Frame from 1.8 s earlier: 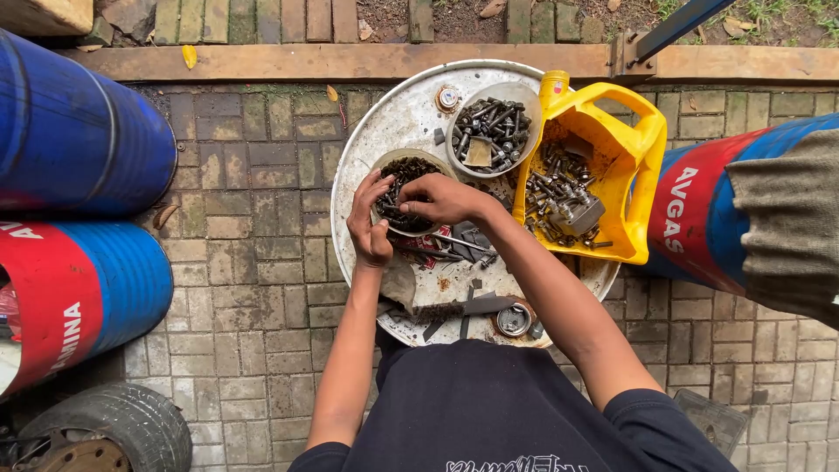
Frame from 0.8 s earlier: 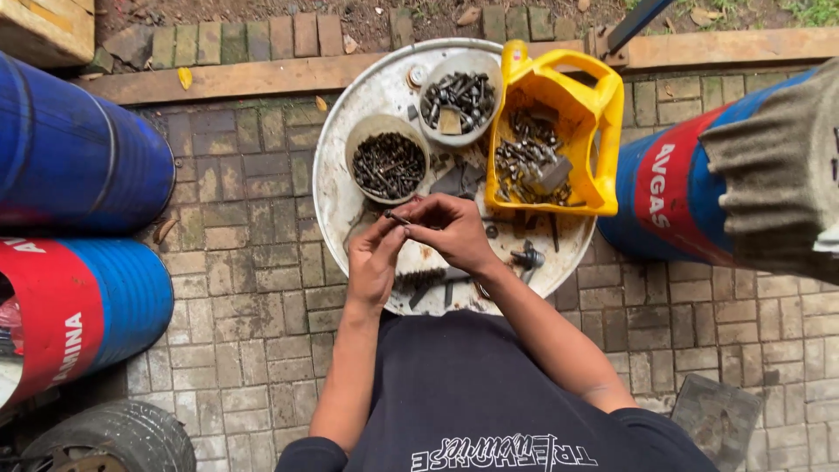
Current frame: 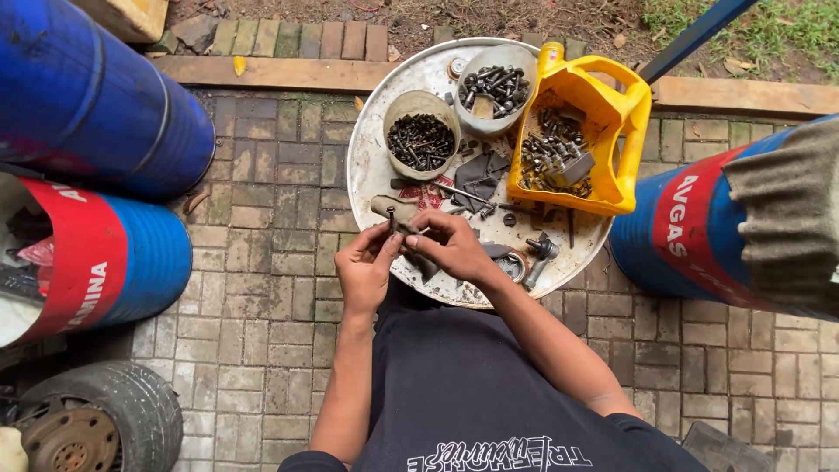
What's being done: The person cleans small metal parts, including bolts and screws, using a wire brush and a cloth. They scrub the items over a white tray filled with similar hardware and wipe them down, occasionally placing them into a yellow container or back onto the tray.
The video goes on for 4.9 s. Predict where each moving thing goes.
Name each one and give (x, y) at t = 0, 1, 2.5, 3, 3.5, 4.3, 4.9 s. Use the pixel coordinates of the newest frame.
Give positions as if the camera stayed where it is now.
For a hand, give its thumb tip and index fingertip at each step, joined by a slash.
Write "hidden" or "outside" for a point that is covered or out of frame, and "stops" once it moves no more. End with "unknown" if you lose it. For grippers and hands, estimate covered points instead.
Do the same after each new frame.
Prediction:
small dark bolt: (392, 219) (450, 254) (416, 238) (415, 235) (422, 214) (416, 200) (433, 191)
dirty grey-beige cloth: (401, 220) (440, 261) (442, 278) (422, 284) (414, 268) (395, 246) (409, 233)
wooden wire brush: (433, 264) hidden (457, 252) (445, 249) (479, 226) (466, 183) (470, 178)
left hand: (398, 237)/(393, 224) (447, 260)/(424, 218) (419, 250)/(426, 259) (400, 240)/(408, 255) (419, 231)/(428, 239) (402, 210)/(413, 219) (421, 198)/(425, 220)
right hand: (408, 239)/(410, 236) (444, 262)/(441, 251) (448, 262)/(450, 234) (459, 268)/(461, 247) (509, 231)/(455, 240) (395, 204)/(429, 204) (468, 197)/(457, 198)

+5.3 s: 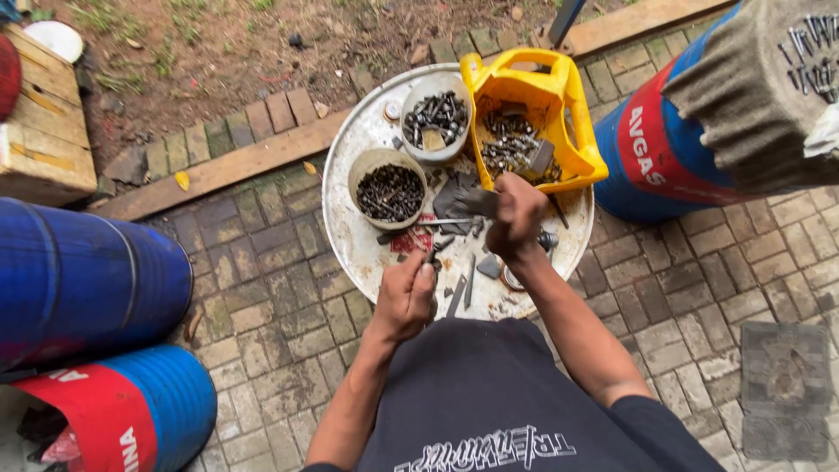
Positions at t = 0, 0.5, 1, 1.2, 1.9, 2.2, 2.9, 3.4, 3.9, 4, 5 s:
small dark bolt: (431, 254) (436, 253) (442, 252) (443, 276) (456, 284) (445, 277) (406, 273) (411, 274) (438, 260) (438, 261) (439, 276)
dirty grey-beige cloth: (431, 295) (448, 317) (441, 302) (444, 309) (462, 297) (464, 290) (428, 335) (417, 371) (440, 332) (448, 357) (440, 347)
wooden wire brush: (477, 205) (466, 257) (489, 248) (478, 233) (482, 223) (478, 245) (449, 246) (455, 259) (489, 251) (463, 285) (522, 241)
left hand: (427, 268)/(438, 280) (440, 269)/(448, 292) (433, 269)/(442, 286) (437, 295)/(450, 305) (445, 291)/(451, 298) (442, 284)/(449, 289) (403, 289)/(427, 303) (402, 287)/(417, 311) (434, 264)/(439, 295) (430, 277)/(443, 306) (433, 284)/(437, 318)
right hand: (509, 197)/(499, 210) (487, 241)/(467, 239) (500, 242)/(490, 237) (507, 223)/(495, 229) (515, 229)/(497, 221) (501, 251)/(498, 232) (439, 253)/(473, 254) (449, 269)/(483, 264) (490, 239)/(496, 267) (484, 280)/(487, 265) (565, 248)/(506, 254)

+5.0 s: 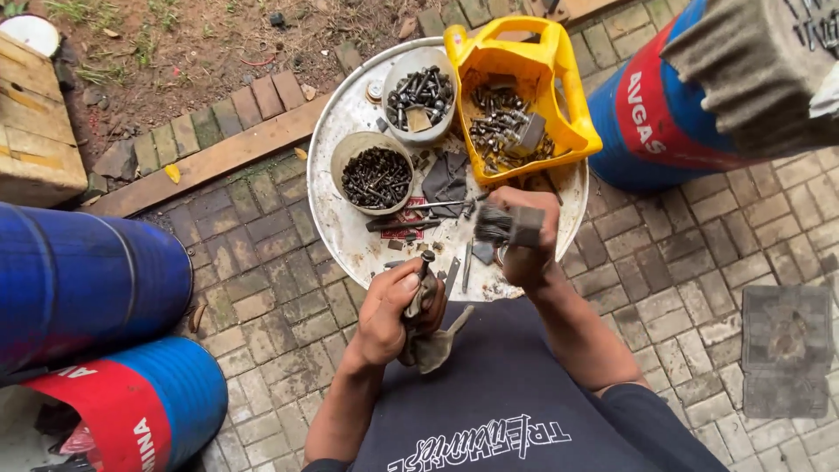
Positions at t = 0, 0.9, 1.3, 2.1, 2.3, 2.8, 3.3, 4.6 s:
small dark bolt: (425, 265) (443, 268) (434, 261) (436, 251) (437, 248) (438, 258) (439, 268) hidden
dirty grey-beige cloth: (427, 338) (436, 342) (437, 312) (438, 280) (438, 271) (434, 274) (430, 276) hidden
wooden wire brush: (511, 226) (510, 221) (480, 198) (463, 272) (478, 229) (471, 299) (516, 253) (470, 237)
left hand: (418, 273)/(424, 308) (428, 279)/(439, 310) (420, 272)/(431, 296) (438, 278)/(440, 294) (428, 258)/(434, 280) (436, 280)/(446, 283) (427, 277)/(444, 277) (437, 261)/(445, 266)
right hand: (555, 233)/(496, 238) (441, 284)/(480, 262) (494, 216)/(490, 219) (489, 298)/(472, 248) (487, 237)/(488, 217) (491, 273)/(485, 276) (566, 263)/(516, 241) (493, 231)/(486, 224)

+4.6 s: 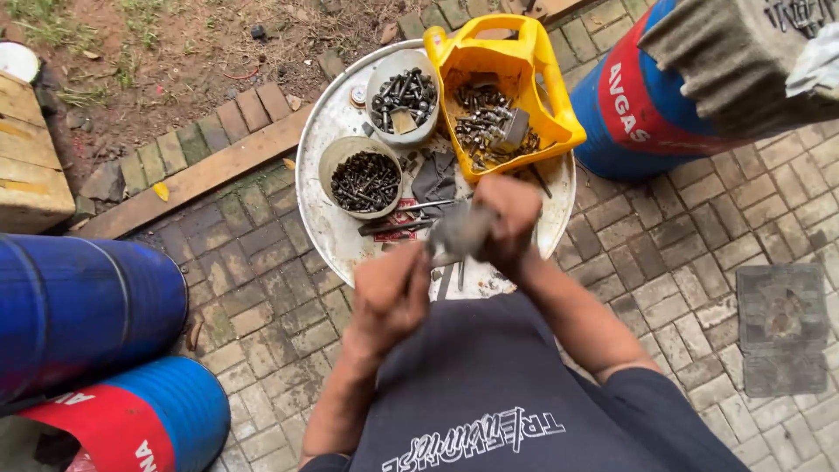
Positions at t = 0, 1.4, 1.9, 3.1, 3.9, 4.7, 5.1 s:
small dark bolt: hidden (435, 249) (429, 233) (385, 227) (383, 235) (413, 241) (397, 235)
dirty grey-beige cloth: hidden (407, 283) (434, 291) (397, 283) (406, 287) (414, 288) (412, 280)
wooden wire brush: (461, 232) (541, 213) (566, 316) (427, 234) (427, 232) (437, 212) (429, 210)
left hand: (429, 257)/(437, 262) (425, 260)/(438, 262) (421, 248)/(438, 260) (377, 237)/(388, 225) (384, 243)/(393, 232) (417, 247)/(427, 245) (395, 238)/(403, 236)
right hand: (483, 225)/(476, 219) (438, 259)/(477, 250) (553, 316)/(500, 289) (437, 244)/(446, 225) (450, 245)/(449, 223) (410, 238)/(427, 218) (402, 257)/(418, 227)

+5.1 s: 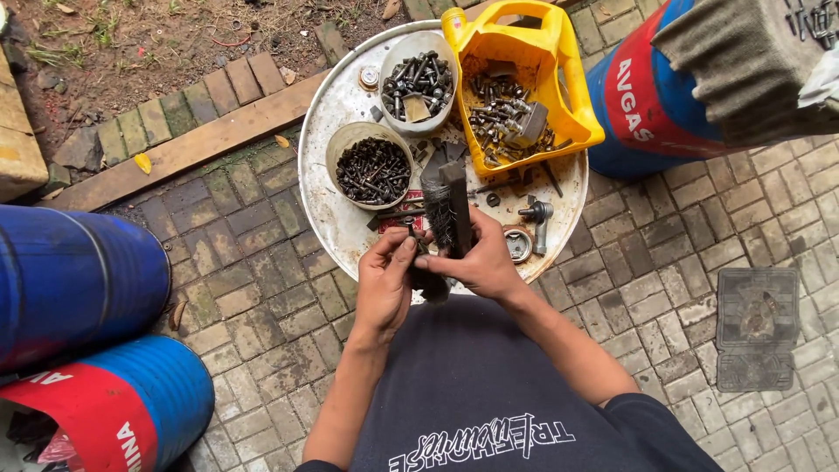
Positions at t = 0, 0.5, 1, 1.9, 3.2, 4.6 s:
small dark bolt: (413, 235) (419, 233) (421, 241) hidden hidden (413, 257)
dirty grey-beige cloth: (427, 282) (430, 274) (429, 276) (443, 289) (432, 285) (421, 293)
wooden wire brush: (448, 210) (462, 206) (462, 200) (448, 230) (459, 240) (464, 191)
left hand: (411, 237)/(419, 236) (425, 240)/(426, 231) (425, 245)/(413, 243) (429, 242)/(445, 253) (415, 248)/(431, 260) (399, 278)/(417, 288)
right hand: (418, 259)/(436, 227) (423, 238)/(443, 214) (422, 248)/(443, 219) (469, 226)/(482, 222) (496, 235)/(483, 225) (493, 179)/(494, 188)

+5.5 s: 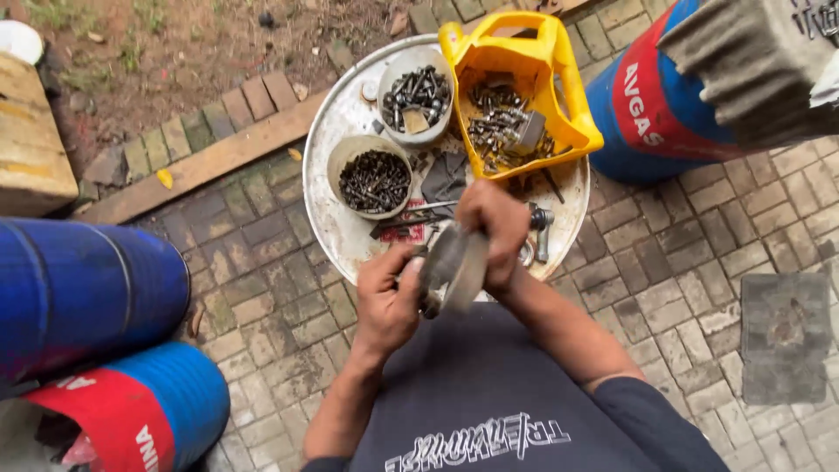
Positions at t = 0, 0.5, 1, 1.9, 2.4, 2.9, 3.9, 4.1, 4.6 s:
small dark bolt: (419, 253) (434, 251) (443, 255) (433, 259) (393, 252) (366, 247) (362, 231) (365, 235) (353, 240)
dirty grey-beige cloth: (429, 304) (450, 320) (459, 333) (415, 274) (406, 249) (378, 294) (393, 263) (398, 269) (407, 285)
wooden wire brush: (456, 266) (491, 215) (477, 208) (473, 236) (457, 236) (460, 226) (477, 231) stops
left hand: (413, 253)/(430, 267) (415, 270)/(431, 302) (426, 276)/(434, 312) (422, 271)/(431, 263) (410, 275)/(419, 260) (348, 259)/(367, 262) (369, 248)/(372, 240) (367, 244)/(377, 238) (349, 240)/(359, 235)
right hand: (477, 228)/(464, 238) (521, 197)/(488, 195) (517, 202)/(473, 187) (491, 190)/(490, 231) (479, 190)/(479, 220) (443, 223)/(470, 217) (412, 268)/(417, 269) (414, 272)/(425, 271) (419, 291)/(427, 286)

